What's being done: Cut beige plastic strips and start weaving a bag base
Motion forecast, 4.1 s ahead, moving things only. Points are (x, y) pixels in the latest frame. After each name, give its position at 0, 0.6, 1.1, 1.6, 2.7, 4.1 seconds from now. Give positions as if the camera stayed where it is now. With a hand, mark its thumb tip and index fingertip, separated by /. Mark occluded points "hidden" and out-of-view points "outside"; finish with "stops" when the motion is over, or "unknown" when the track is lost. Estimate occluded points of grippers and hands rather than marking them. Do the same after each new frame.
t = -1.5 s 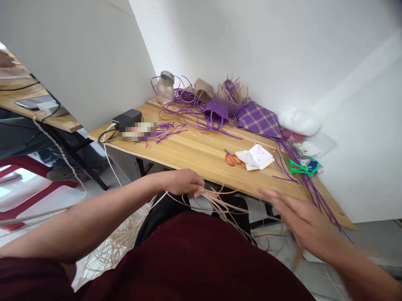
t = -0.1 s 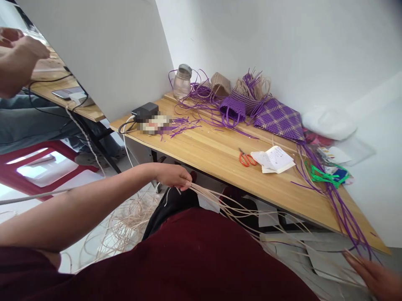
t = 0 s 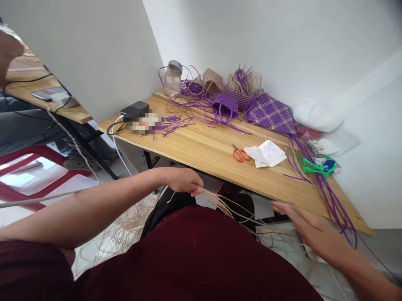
bundle of beige plastic strips: (226, 207) (232, 196) (238, 201) (243, 195) (257, 201) (235, 166)
left hand: (199, 191)/(192, 197) (206, 191)/(200, 196) (227, 204)/(227, 213) (212, 179)/(201, 185) (219, 157)/(214, 158) (239, 153)/(239, 159)
right hand: (283, 210)/(272, 209) (250, 201)/(255, 216) (231, 199)/(228, 211) (235, 188)/(238, 201) (251, 178)/(250, 188) (235, 166)/(227, 170)

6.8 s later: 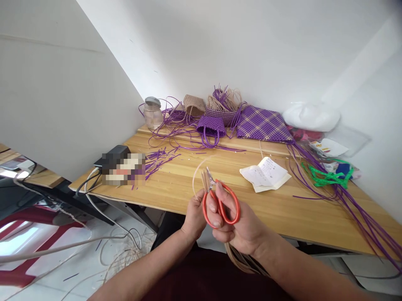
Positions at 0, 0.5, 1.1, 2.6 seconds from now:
bundle of beige plastic strips: (237, 258) (221, 250) (272, 280) outside
orange-handled scissors: (217, 197) (233, 174) (233, 184) (233, 184)
left hand: (214, 193)/(213, 202) (185, 200)/(189, 204) (169, 237)/(179, 248) (222, 273)/(225, 292)
right hand: (220, 181)/(214, 207) (234, 177)/(237, 177) (227, 194)/(223, 206) (273, 216)/(261, 232)

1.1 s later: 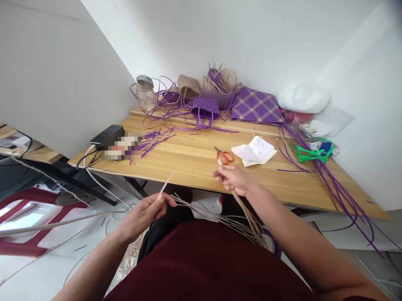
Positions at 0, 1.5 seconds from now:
bundle of beige plastic strips: (250, 224) (262, 241)
left hand: (165, 196)/(175, 207) (210, 219)/(213, 235)
right hand: (218, 165)/(214, 175) (249, 163)/(240, 180)

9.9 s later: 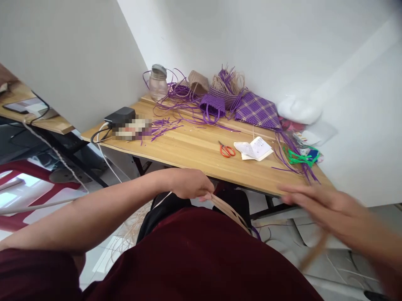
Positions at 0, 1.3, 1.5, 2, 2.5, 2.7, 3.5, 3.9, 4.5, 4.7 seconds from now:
bundle of beige plastic strips: (229, 212) (233, 177) (235, 174) (230, 171) (226, 167) (224, 174) (224, 174) (231, 171) stops
orange-handled scissors: (225, 150) (225, 150) (225, 150) (225, 150) (225, 150) (225, 150) (236, 142) (246, 148) (243, 154) (242, 154)
left hand: (206, 194)/(200, 202) (227, 150)/(227, 153) (229, 144)/(231, 148) (232, 143)/(234, 148) (222, 141)/(222, 148) (216, 140)/(216, 148) (216, 143)/(214, 153) (219, 149)/(213, 159) (218, 152)/(211, 161) (219, 153)/(211, 162)
right hand: (273, 196)/(263, 190) (233, 144)/(227, 154) (233, 143)/(228, 153) (226, 144)/(224, 152) (221, 148)/(217, 148) (231, 149)/(230, 150) (238, 140)/(235, 144) (248, 136)/(241, 153) (244, 142)/(240, 159) (243, 142)/(241, 158)

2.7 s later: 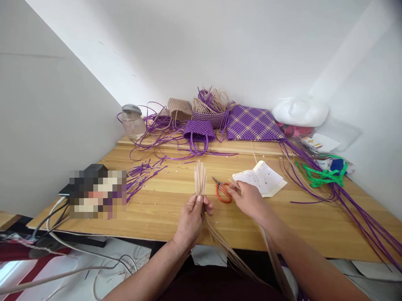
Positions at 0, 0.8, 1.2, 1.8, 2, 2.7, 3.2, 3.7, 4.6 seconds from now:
bundle of beige plastic strips: (225, 247) (223, 261) (231, 270) (231, 277) (231, 279) (229, 277) (224, 271) outside outside
orange-handled scissors: (222, 190) (233, 186) (248, 203) (245, 216) (244, 216) (242, 200) (222, 177) stops
left hand: (203, 194)/(207, 204) (204, 202)/(204, 214) (209, 215)/(204, 230) (207, 220)/(201, 234) (208, 224)/(201, 238) (203, 218)/(198, 232) (192, 206)/(193, 218) (198, 231)/(201, 242) (257, 299)/(259, 290)
right hand: (229, 192)/(228, 191) (234, 189)/(232, 193) (245, 198)/(242, 220) (241, 214)/(242, 235) (239, 217)/(243, 234) (235, 206)/(243, 211) (225, 179)/(224, 177) (224, 191)/(220, 205) (296, 289)/(266, 285)

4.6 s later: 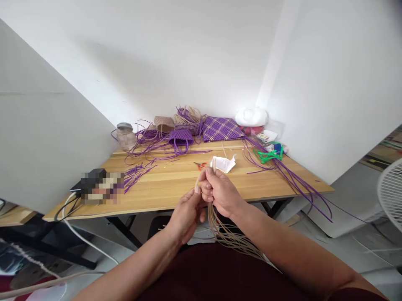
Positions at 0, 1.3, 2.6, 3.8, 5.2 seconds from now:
left hand: (202, 186)/(207, 192) (210, 195)/(213, 198) (203, 193)/(207, 197) (204, 197)/(203, 212) (204, 198)/(204, 207)
right hand: (206, 165)/(204, 178) (213, 177)/(216, 180) (214, 178)/(214, 176) (209, 176)/(213, 179) (209, 178)/(215, 183)

